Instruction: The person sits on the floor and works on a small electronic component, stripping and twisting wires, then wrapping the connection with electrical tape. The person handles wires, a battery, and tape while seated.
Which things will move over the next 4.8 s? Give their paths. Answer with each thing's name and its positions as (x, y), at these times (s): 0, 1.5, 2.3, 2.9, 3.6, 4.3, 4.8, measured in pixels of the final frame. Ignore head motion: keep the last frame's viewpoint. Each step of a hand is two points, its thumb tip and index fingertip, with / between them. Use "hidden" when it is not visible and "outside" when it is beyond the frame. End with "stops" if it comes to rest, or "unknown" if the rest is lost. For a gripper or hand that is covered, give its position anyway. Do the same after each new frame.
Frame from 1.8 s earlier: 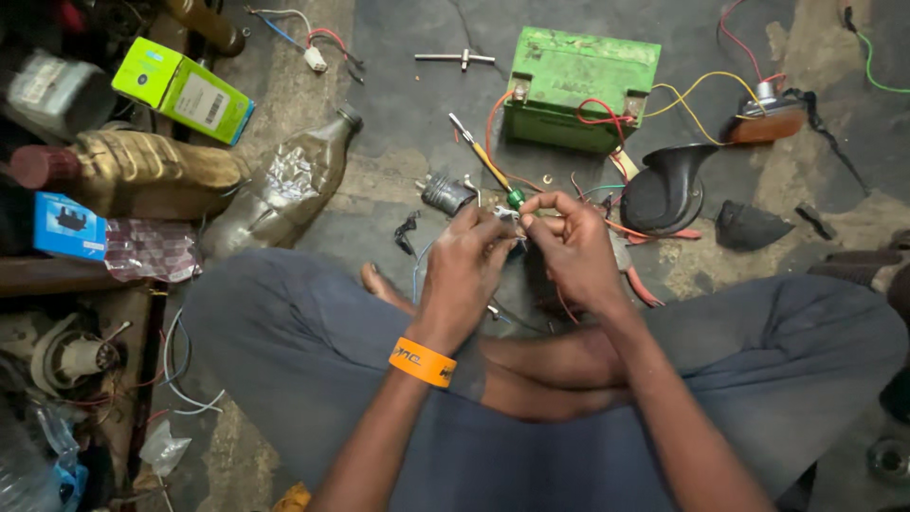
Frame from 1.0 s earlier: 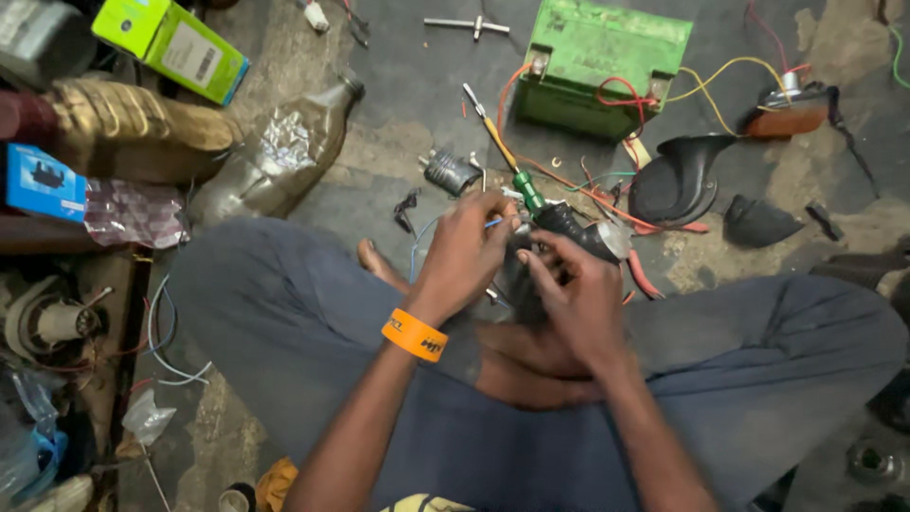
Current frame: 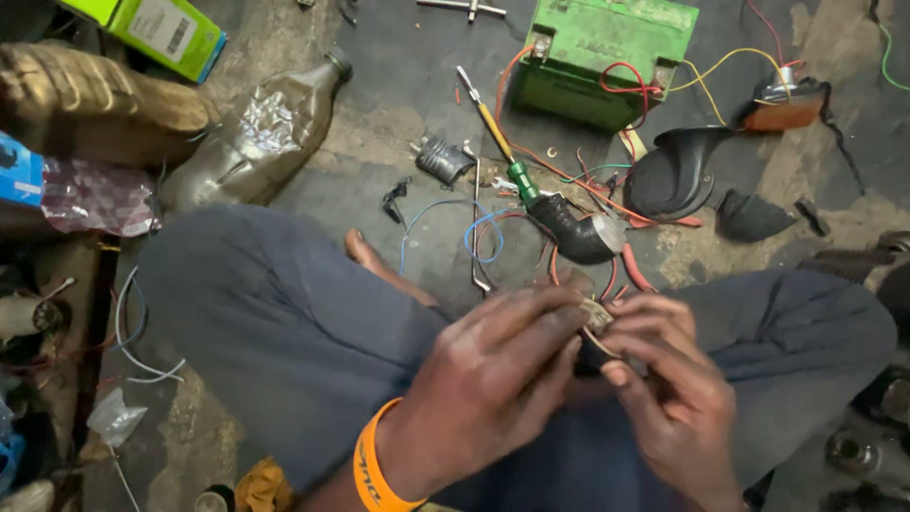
black electrical tape roll: (599, 336) (616, 351) (596, 349) (506, 290) (503, 245) (505, 235) (516, 185)
thin blue wire: (472, 228) (472, 228) (472, 228) (472, 228) (397, 245) (396, 247) (492, 251)
black indicator lamp with wire leads: (583, 235) (583, 235) (583, 235) (583, 235) (583, 235) (583, 235) (530, 232)
left hand: (573, 349)/(582, 311) (596, 391)/(596, 349) (566, 376)/(554, 339) (492, 223)/(489, 169) (489, 226)/(479, 192) (486, 216)/(486, 205) (491, 206)/(493, 196)
right hand: (597, 363)/(604, 345) (612, 390)/(626, 362) (601, 388)/(609, 361) (510, 276)/(500, 269) (508, 250)/(502, 231) (521, 251)/(515, 235) (549, 217)/(555, 154)

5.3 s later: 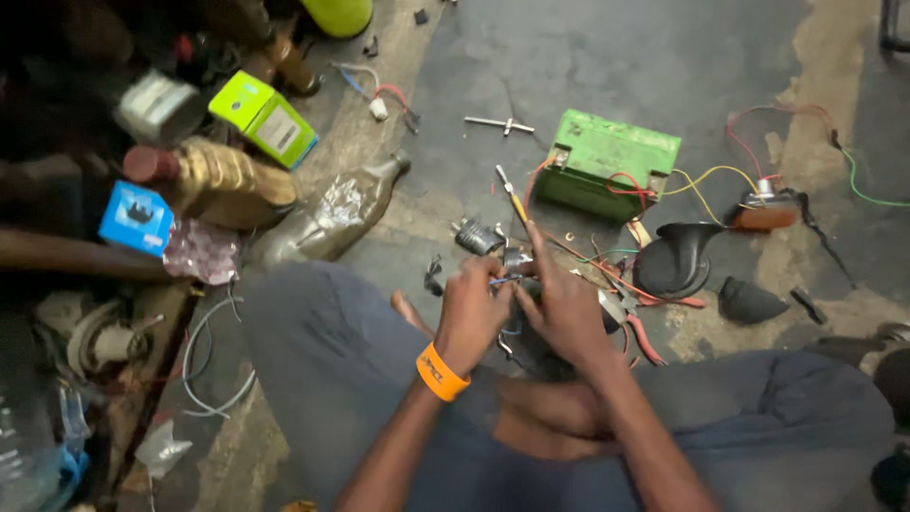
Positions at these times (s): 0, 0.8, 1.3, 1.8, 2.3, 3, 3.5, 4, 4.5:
black electrical tape roll: (519, 263) (531, 287) (539, 265) (534, 276) (543, 269) (549, 266) (527, 255) (538, 275) (563, 265)
thin blue wire: (499, 283) (508, 321) (514, 322) (519, 323) (513, 325) (515, 313) (518, 302) (521, 303) hidden
black indicator lamp with wire leads: (537, 348) (539, 348) (537, 337) hidden hidden (535, 315) (552, 324) (553, 328) (558, 318)
left hand: (506, 278)/(500, 272) (512, 276)/(515, 268) (518, 286)/(521, 271) (528, 265)/(520, 280) (522, 274)/(516, 290) (518, 265)/(520, 256) (534, 262)/(529, 275) (531, 267)/(528, 270) (543, 280)/(549, 268)
right hand: (515, 289)/(534, 221) (535, 304)/(535, 294) (554, 307)/(539, 269) (536, 290)/(541, 272) (535, 284)/(540, 261) (564, 294)/(580, 251) (566, 274)/(569, 255) (546, 290)/(549, 279) (573, 289)/(572, 268)

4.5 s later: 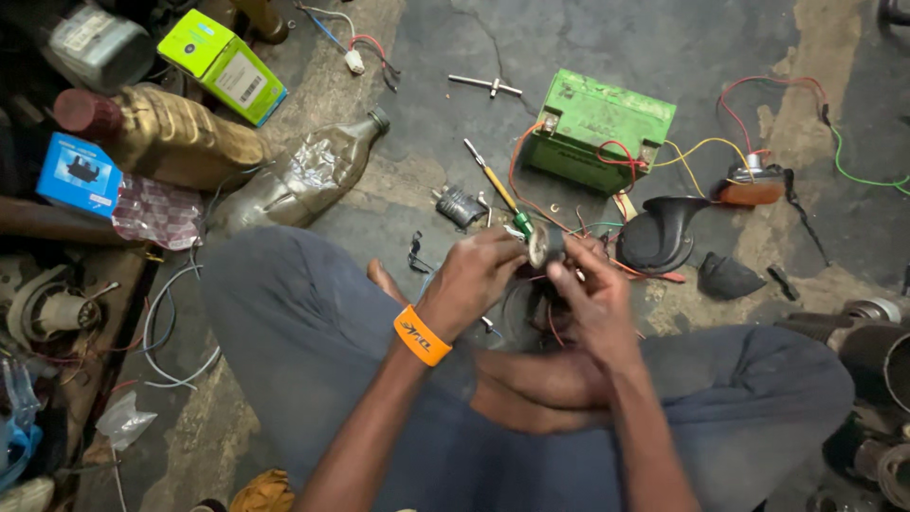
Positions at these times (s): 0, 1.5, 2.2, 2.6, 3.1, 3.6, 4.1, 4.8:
black electrical tape roll: (543, 245) (522, 272) (529, 268) (527, 277) (547, 247) (522, 273) (526, 275) (535, 278)
thin blue wire: hidden (495, 265) (428, 291) (427, 289) (431, 292) (431, 295) (506, 292) (432, 287)
left hand: (521, 261)/(529, 248) (517, 257)/(508, 254) (520, 254)/(517, 253) (520, 255)/(515, 253) (532, 268)/(531, 259) (527, 252)/(514, 258) (527, 257)/(509, 279) (526, 268)/(517, 272)
right hand: (553, 271)/(552, 248) (538, 274)/(540, 254) (530, 284)/(535, 277) (533, 296)/(529, 286) (552, 282)/(551, 254) (535, 292)/(557, 263) (547, 264)/(557, 256) (535, 288)/(532, 275)

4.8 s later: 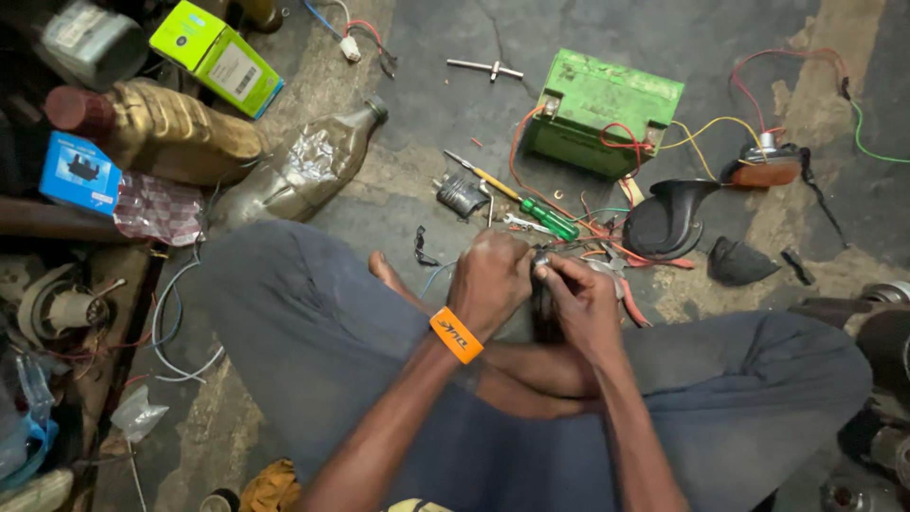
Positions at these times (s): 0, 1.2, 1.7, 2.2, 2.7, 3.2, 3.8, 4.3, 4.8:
black electrical tape roll: (540, 263) (517, 233) (529, 243) (538, 262) (521, 235) (535, 254) (549, 272) (537, 241) (522, 258)
thin blue wire: (434, 277) (505, 280) (505, 286) (432, 277) (432, 288) (499, 291) (435, 288) (437, 291) (496, 293)
black indicator lamp with wire leads: (546, 310) (550, 290) (541, 308) (544, 306) (553, 291) (540, 312) (552, 307) (552, 303) (594, 275)
left hand: (529, 254)/(520, 259) (530, 236)/(520, 268) (527, 247)/(529, 265) (528, 255)/(522, 254) (541, 253)/(533, 265) (528, 237)/(521, 273) (529, 258)/(522, 260) (541, 260)/(530, 275) (518, 238)/(516, 269)
right hand: (540, 273)/(537, 260) (564, 249)/(566, 242) (534, 266)/(536, 253) (543, 278)/(538, 260) (551, 244)/(557, 226) (535, 272)/(542, 253) (564, 268)/(554, 270) (546, 221)/(560, 224) (531, 275)/(521, 265)

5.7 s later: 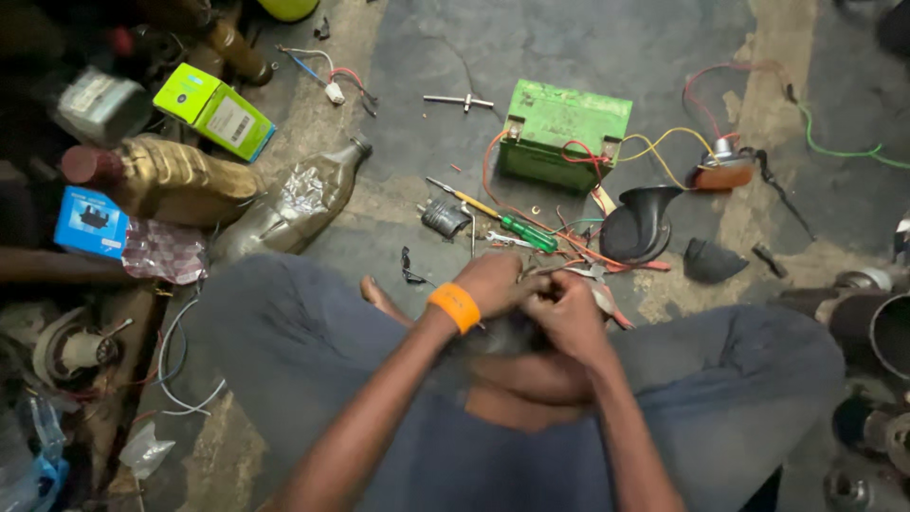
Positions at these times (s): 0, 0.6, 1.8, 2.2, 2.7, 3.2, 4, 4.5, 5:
black electrical tape roll: hidden hidden (621, 267) (643, 286) stops
thin blue wire: (451, 307) (433, 306) (509, 298) (526, 297) (489, 273) (493, 244) (409, 218) (294, 287) (306, 192)
black indicator lamp with wire leads: (600, 299) (600, 299) (600, 299) (600, 299) (600, 299) (600, 299) (526, 246) (531, 274) (512, 276)
left hand: (544, 278)/(510, 281) (539, 258)/(515, 269) (527, 269)/(533, 276) (538, 265)/(541, 273) (497, 231)/(505, 239) (485, 195)/(492, 227) (354, 294)/(364, 243) (137, 365)/(133, 333) (468, 229)/(471, 209)
right hand: (518, 299)/(522, 283) (519, 296)/(522, 300) (639, 262)/(642, 253) (548, 315)/(541, 304) (474, 345)/(467, 352) (504, 294)/(492, 282) (559, 253)/(536, 263) (543, 240)/(550, 209) (490, 245)/(485, 231)

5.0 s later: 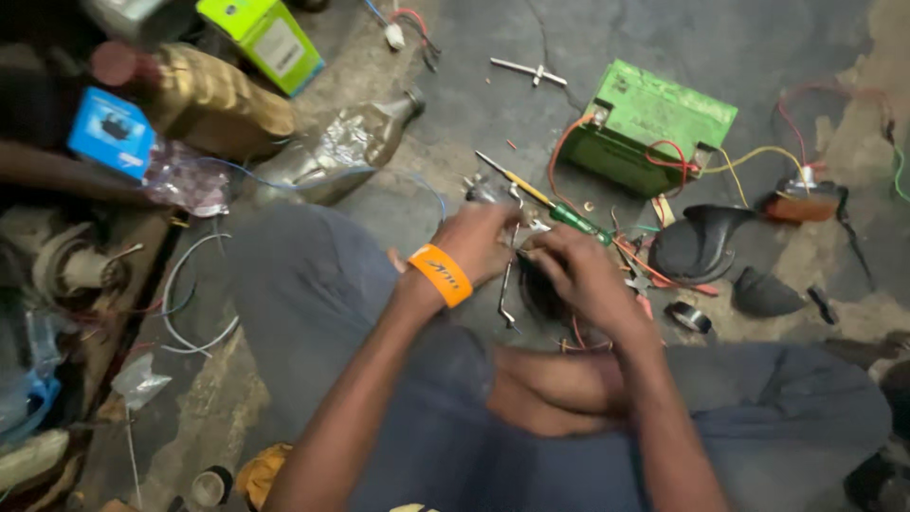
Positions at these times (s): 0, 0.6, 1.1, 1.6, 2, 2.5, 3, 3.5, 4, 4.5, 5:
thin blue wire: (348, 172) (387, 177) (404, 182) (384, 225) (445, 187) (413, 216) (407, 193) hidden hidden hidden (437, 238)
black indicator lamp with wire leads: (540, 289) (530, 314) (519, 341) (515, 334) (516, 337) (516, 342) (517, 336) (512, 350) (518, 366) (511, 355) (543, 358)
left hand: (517, 242)/(523, 220) (587, 282)/(590, 261) (590, 273)/(600, 274) (588, 290)/(597, 277) (588, 288)/(588, 265) (572, 281)/(575, 264) (572, 281)/(570, 268) (561, 290)/(560, 262) (573, 281)/(563, 242) (569, 276)/(560, 259) (610, 278)/(598, 283)
right hand: (534, 260)/(531, 244) (619, 246)/(608, 271) (633, 254)/(626, 280) (645, 288)/(630, 281) (641, 264)/(629, 289) (598, 272)/(596, 271) (598, 270)/(593, 281) (583, 277)/(587, 273) (578, 273)/(579, 266) (592, 266)/(590, 259) (615, 229)/(637, 273)

